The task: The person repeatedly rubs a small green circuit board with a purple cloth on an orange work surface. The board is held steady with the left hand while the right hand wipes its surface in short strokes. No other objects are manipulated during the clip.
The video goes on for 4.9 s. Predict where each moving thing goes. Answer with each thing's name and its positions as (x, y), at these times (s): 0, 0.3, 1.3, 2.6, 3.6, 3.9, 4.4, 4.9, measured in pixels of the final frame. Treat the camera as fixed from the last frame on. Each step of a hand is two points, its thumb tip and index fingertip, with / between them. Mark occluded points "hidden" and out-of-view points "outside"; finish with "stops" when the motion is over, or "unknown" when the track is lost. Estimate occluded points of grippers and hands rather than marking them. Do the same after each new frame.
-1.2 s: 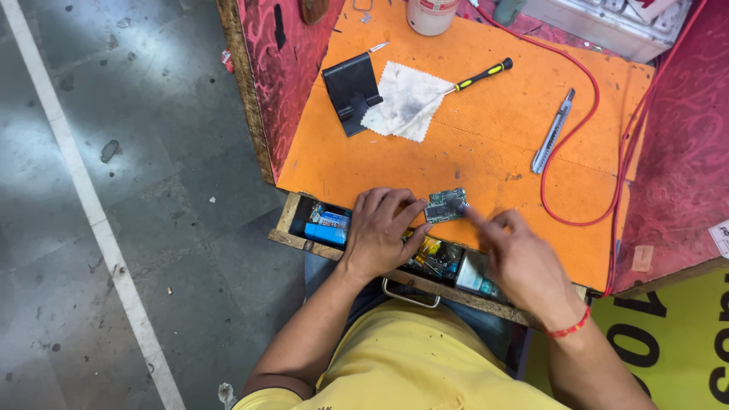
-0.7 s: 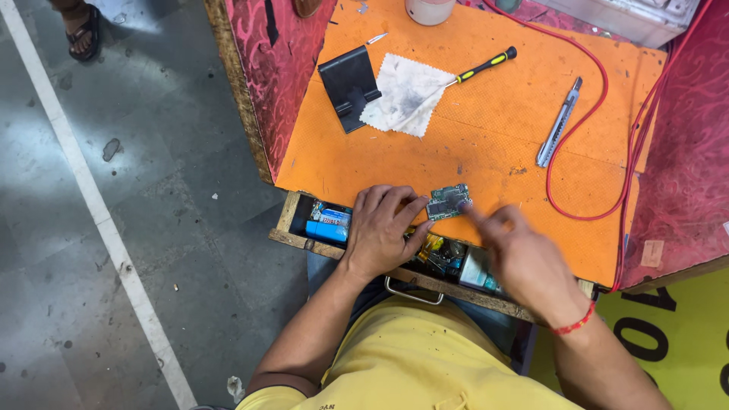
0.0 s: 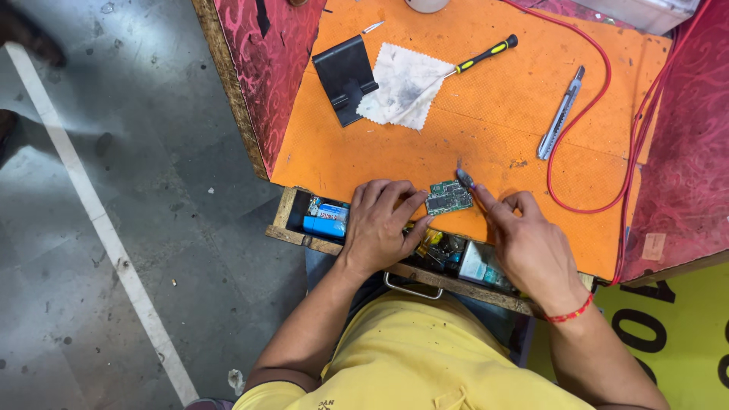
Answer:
purple toothbrush: (472, 187) (465, 209) (449, 213) (464, 189) (446, 217) (450, 214) (460, 207) (463, 204)
right hand: (485, 246)/(471, 202) (481, 239)/(461, 202) (475, 246)/(453, 209) (484, 228)/(467, 196) (486, 249)/(457, 222) (481, 247)/(454, 214) (479, 239)/(457, 205) (484, 237)/(459, 202)

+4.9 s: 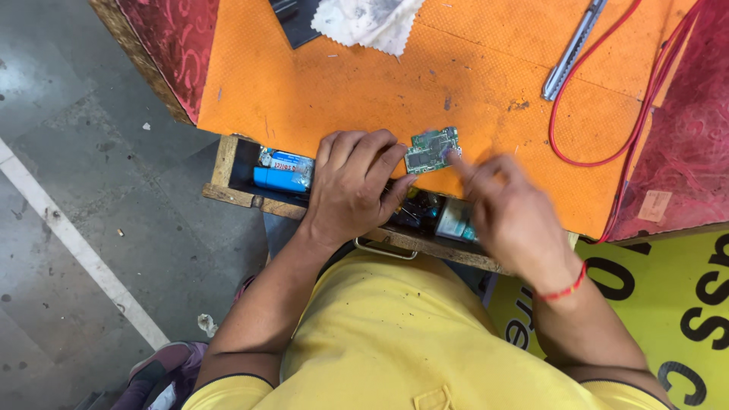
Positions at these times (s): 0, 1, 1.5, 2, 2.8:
purple toothbrush: (456, 159) (455, 144) (432, 153) (462, 149) (496, 131)
right hand: (478, 200)/(452, 157) (474, 197)/(460, 155) (455, 206)/(440, 168) (483, 199)/(469, 156) (513, 173)/(512, 140)

